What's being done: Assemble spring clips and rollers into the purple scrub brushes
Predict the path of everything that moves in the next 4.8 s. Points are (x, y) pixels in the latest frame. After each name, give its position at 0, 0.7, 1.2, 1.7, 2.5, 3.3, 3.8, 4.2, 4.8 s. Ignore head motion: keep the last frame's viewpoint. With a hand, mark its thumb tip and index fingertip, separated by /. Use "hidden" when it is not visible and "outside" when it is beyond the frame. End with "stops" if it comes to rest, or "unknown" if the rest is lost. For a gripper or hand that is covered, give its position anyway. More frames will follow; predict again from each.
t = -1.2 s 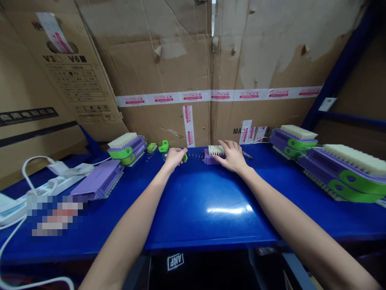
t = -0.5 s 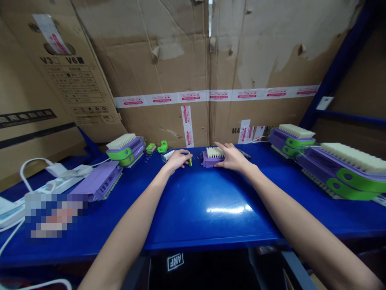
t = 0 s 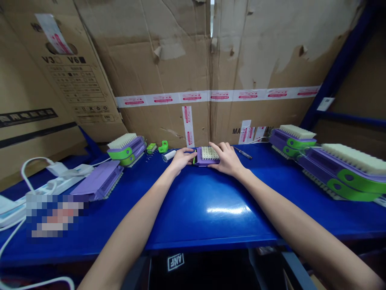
small green clip insert: (194, 160) hidden hidden (205, 150) stops
white lint roller: (169, 155) (169, 155) (169, 155) (169, 155) (172, 155) (170, 155) (175, 153) (179, 152) (185, 150)
left hand: (197, 153)/(195, 151) (198, 149)/(194, 147) (201, 152)/(198, 146) (205, 153)/(205, 145) (177, 155)/(176, 150) (176, 144)/(175, 147) (181, 151)/(176, 149) (183, 150)/(179, 149) (191, 147)/(189, 148)
right hand: (209, 165)/(209, 143) (209, 162)/(210, 140) (208, 161)/(211, 139) (210, 159)/(216, 134) (212, 161)/(220, 133) (210, 161)/(219, 133) (211, 160)/(217, 134) stops

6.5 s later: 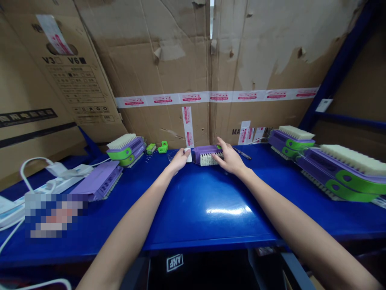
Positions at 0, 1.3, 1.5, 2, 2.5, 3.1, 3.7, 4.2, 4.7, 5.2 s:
purple scrub brush with green end: (210, 155) (211, 156) (210, 156) (210, 157) (212, 158) (217, 159) (217, 155) (219, 154) (220, 153) (217, 155)
white lint roller: hidden (191, 156) (192, 156) (192, 157) (194, 157) (200, 160) (199, 155) (200, 154) (202, 148) (199, 153)
right hand: (213, 155)/(217, 137) (213, 155)/(216, 137) (212, 156)/(215, 137) (216, 150)/(217, 138) (221, 148)/(219, 143) (229, 148)/(226, 144) (233, 145)/(230, 141) (234, 145)/(232, 141) (236, 145)/(233, 142) (233, 147)/(231, 143)

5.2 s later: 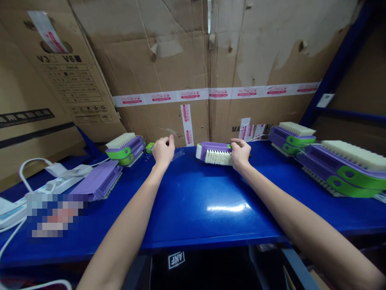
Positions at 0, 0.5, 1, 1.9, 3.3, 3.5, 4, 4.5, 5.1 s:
white lint roller: (199, 151) (197, 155) (197, 158) stops
clear plastic roller cover: (177, 154) (180, 153) (186, 155) (189, 157) (192, 156) (192, 156) stops
left hand: (173, 136)/(173, 146) (181, 158)/(178, 152) (190, 162)/(186, 150) (195, 154)/(190, 152) (198, 160)/(197, 149) (199, 160)/(196, 149) (198, 161)/(198, 149) (199, 160)/(199, 148) (198, 162)/(201, 151)
right hand: (232, 144)/(230, 140) (230, 146)/(228, 141) (228, 146)/(226, 142) (229, 146)/(226, 142) (228, 147)/(224, 142) (227, 147)/(223, 143) (226, 147)/(220, 143) stops

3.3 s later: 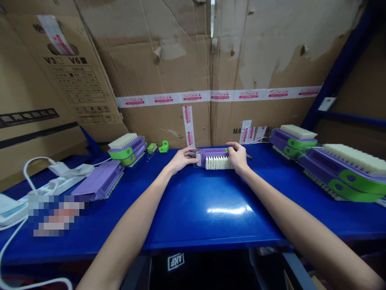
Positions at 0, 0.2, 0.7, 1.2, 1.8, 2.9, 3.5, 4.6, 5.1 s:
purple scrub brush with green end: (216, 158) (215, 158) (216, 158) (216, 158) (216, 160) (215, 158) (213, 157) (209, 157) (204, 155)
left hand: (199, 161)/(198, 150) (200, 161)/(198, 151) (199, 162)/(199, 150) (200, 161)/(200, 149) (199, 164)/(202, 153) (205, 159)/(203, 150) (203, 161)/(202, 152) (198, 148)/(191, 149) (187, 142)/(185, 152)
right hand: (229, 148)/(225, 144) (228, 149)/(224, 144) (227, 149)/(221, 145) (228, 149)/(222, 144) (227, 149)/(221, 145) (226, 149)/(220, 145) (223, 146)/(221, 145) (218, 149)/(217, 144) (215, 148)/(216, 146)

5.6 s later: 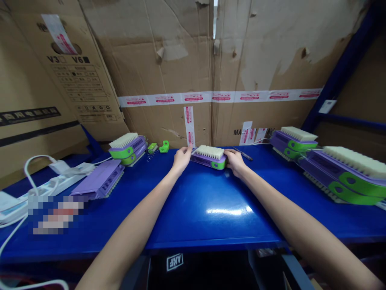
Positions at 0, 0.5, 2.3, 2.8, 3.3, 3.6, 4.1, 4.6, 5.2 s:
purple scrub brush with green end: (209, 157) (206, 156) (202, 160) (202, 160) (202, 160) (202, 160) (179, 169) (131, 193) (106, 186)
clear plastic roller cover: (192, 152) hidden (203, 147) (203, 146) (203, 146) (203, 146) (195, 155) (151, 171) (123, 167)
purple scrub brush without green end: (100, 180) (100, 180) hidden (116, 177) (153, 168) (171, 152) (176, 148) stops
left hand: (192, 143)/(193, 150) (197, 143)/(201, 153) unknown
right hand: (222, 151)/(222, 150) (207, 160)/(198, 153) (202, 167)/(201, 155) (202, 166)/(201, 155) (201, 167)/(201, 155) (201, 167)/(201, 156) (206, 159)/(201, 153) (205, 167)/(204, 164) (205, 167)/(204, 164)

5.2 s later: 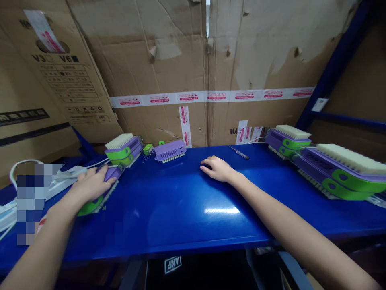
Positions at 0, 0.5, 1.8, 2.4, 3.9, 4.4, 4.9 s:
purple scrub brush without green end: (171, 151) (171, 151) (176, 149) (202, 149) (205, 153) stops
left hand: (113, 173)/(106, 164) (114, 171)/(107, 161) (176, 157)/(170, 145) (196, 161)/(195, 148) (183, 157)/(183, 149) (168, 157)/(163, 147) (165, 157)/(162, 147)
right hand: (201, 168)/(200, 165) (201, 168)/(200, 165) (202, 167)/(200, 164) (208, 157)/(208, 149) (213, 152)/(210, 145) (211, 155)/(210, 148) (209, 157)/(210, 147)

